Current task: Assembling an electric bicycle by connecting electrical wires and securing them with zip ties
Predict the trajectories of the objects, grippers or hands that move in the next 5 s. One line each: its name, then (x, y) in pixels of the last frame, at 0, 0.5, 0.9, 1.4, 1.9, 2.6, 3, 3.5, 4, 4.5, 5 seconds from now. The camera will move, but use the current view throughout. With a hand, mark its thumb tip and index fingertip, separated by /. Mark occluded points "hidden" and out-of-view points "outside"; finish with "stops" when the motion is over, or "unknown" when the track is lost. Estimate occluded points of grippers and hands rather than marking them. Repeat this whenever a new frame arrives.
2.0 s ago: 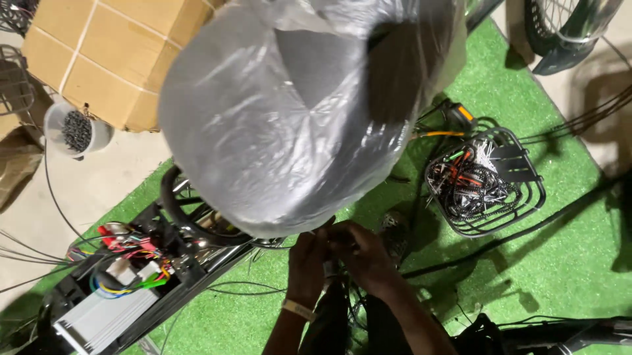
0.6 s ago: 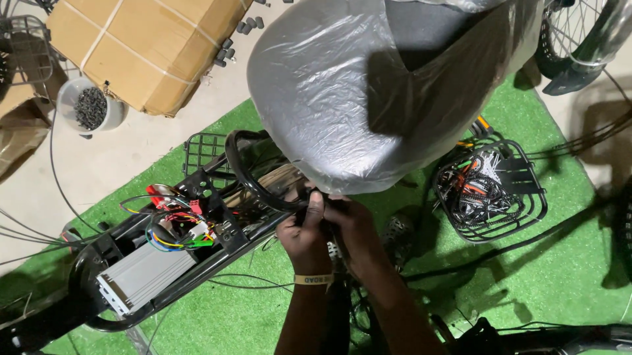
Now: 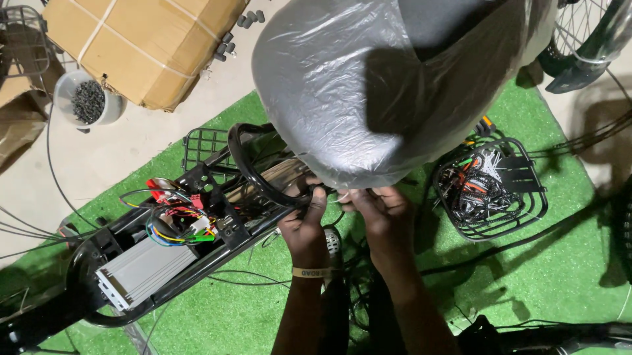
white zip tie: (341, 198) (337, 192) (335, 190) (337, 188) (337, 202) (330, 192) (330, 195) (326, 200) (319, 196) (333, 204) (347, 195)
left hand: (325, 186)/(316, 176) (329, 187)/(322, 183) (331, 186)/(323, 184) (331, 188)/(325, 187) (319, 188)/(315, 182) (316, 194)/(313, 181) (313, 194)/(307, 182) (314, 196)/(311, 181) (315, 194)/(308, 181) (318, 195)/(313, 180) (317, 197)/(308, 184)
right hand: (352, 185)/(347, 186) (343, 197)/(340, 192) (341, 195)/(338, 192) (331, 194)/(335, 187) (354, 217)/(352, 219) (347, 192)/(341, 188) (370, 194)/(361, 196) (330, 219)/(327, 219) (326, 240)/(332, 227) (350, 230)/(384, 230) (339, 238)/(338, 220)

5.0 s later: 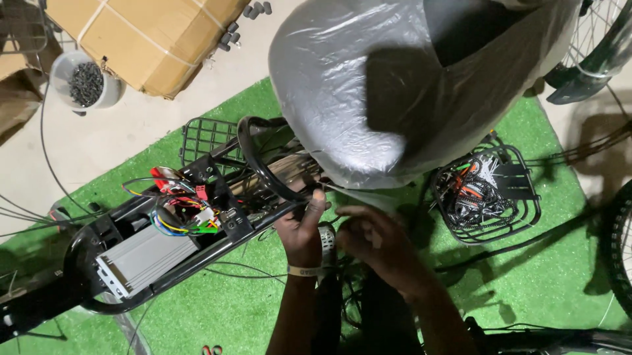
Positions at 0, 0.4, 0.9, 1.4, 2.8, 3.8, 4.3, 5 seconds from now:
white zip tie: (351, 195) (329, 186) (323, 197) (326, 204) (315, 200) (347, 226) (325, 192) hidden
left hand: (321, 195)/(312, 182) (315, 198)/(309, 177) (317, 199)/(310, 182) (309, 200)/(308, 190) (306, 201)/(307, 179) (319, 205)/(311, 184) (309, 201)/(312, 211) (361, 207)/(372, 198)
right hand: (340, 237)/(340, 219) (339, 182)/(336, 186) (335, 219)/(315, 219) (343, 220)/(332, 200) (326, 219)/(334, 236) (335, 199)/(331, 189) (331, 200)/(342, 181) (429, 182)/(421, 182)

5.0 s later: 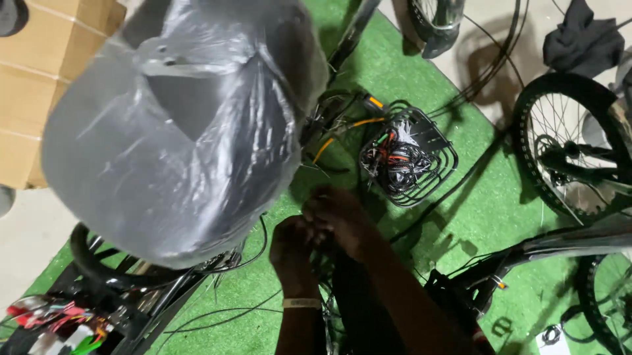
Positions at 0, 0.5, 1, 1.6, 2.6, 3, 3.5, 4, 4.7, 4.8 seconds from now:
yellow-handled cable cutters: (338, 132) (338, 132) (339, 131) (348, 141) (296, 227) (281, 308) (283, 323) (280, 291) (265, 260) (266, 264)
left hand: (275, 234)/(284, 220) (367, 178)/(363, 178) (326, 160)/(320, 149) (330, 178)/(327, 182) (283, 272)/(293, 275) (206, 321)/(216, 349) (230, 312)/(215, 338) (260, 293)/(253, 289) (287, 348)/(300, 315) outside/(303, 350)
right hand: (312, 198)/(309, 198) (397, 186)/(399, 185) (364, 154)/(365, 151) (358, 169)/(365, 149) (299, 253)/(309, 241) (332, 281)/(332, 260) (330, 312)/(340, 299) (302, 302)/(290, 292) (268, 297)/(262, 267) (278, 293)/(271, 272)

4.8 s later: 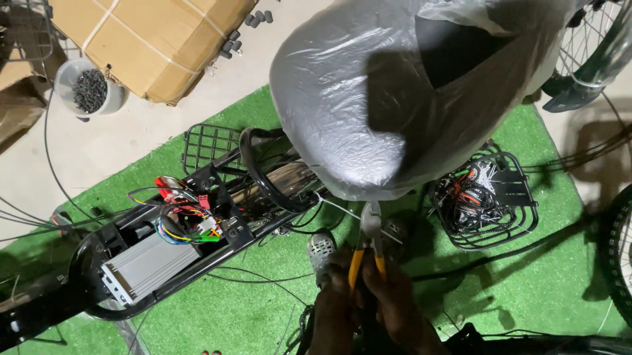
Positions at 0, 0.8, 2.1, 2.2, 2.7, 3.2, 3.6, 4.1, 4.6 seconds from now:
yellow-handled cable cutters: (369, 239) (346, 241) (349, 233) (349, 233) (350, 231) (348, 233) (386, 235) (458, 229) (471, 201)
left hand: outside/(364, 335) (334, 246)/(331, 253) (343, 237)/(344, 238) (344, 236)/(345, 235) (349, 234)/(348, 233) (344, 232)/(346, 225) (322, 207)/(326, 209) (333, 220)/(322, 231) (317, 227)/(303, 208)
right hand: (370, 270)/(362, 249) (357, 278)/(352, 278) (371, 259)/(359, 247) (372, 254)/(359, 242) (369, 247)/(363, 242) (345, 233)/(348, 256) (380, 252)/(377, 251) (453, 227)/(452, 230) (463, 221)/(457, 218)

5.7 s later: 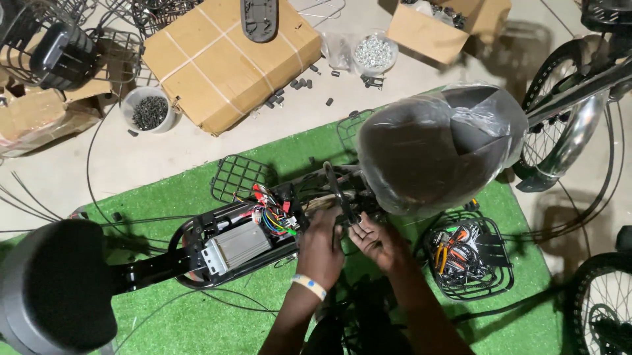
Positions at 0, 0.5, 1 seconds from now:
left hand: (341, 230)/(345, 217) (354, 237)/(345, 224) (367, 229)/(354, 220)
right hand: (364, 219)/(365, 217) (363, 219)/(361, 223) (378, 223)/(389, 219)

